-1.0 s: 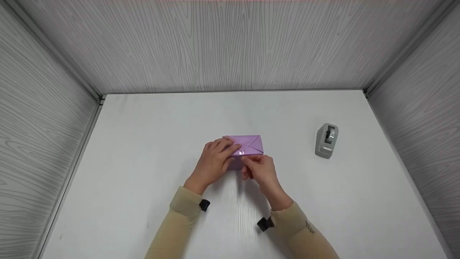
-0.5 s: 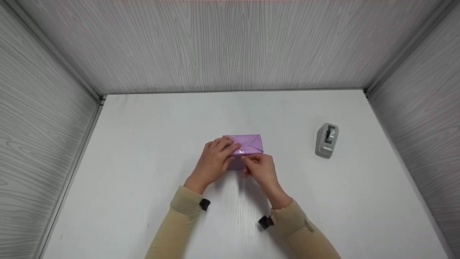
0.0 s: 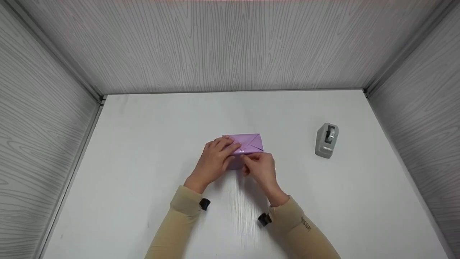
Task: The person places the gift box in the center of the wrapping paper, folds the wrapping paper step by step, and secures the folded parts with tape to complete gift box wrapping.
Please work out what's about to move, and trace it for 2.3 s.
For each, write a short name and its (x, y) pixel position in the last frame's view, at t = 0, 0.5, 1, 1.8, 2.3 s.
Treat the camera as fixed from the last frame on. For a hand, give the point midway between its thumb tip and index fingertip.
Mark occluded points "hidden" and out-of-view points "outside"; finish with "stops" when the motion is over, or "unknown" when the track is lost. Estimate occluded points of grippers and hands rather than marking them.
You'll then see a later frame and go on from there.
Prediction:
left hand: (234, 147) (234, 148) (228, 145) (222, 149) (223, 145)
right hand: (239, 156) (242, 157) (257, 159) (258, 150) (258, 150)

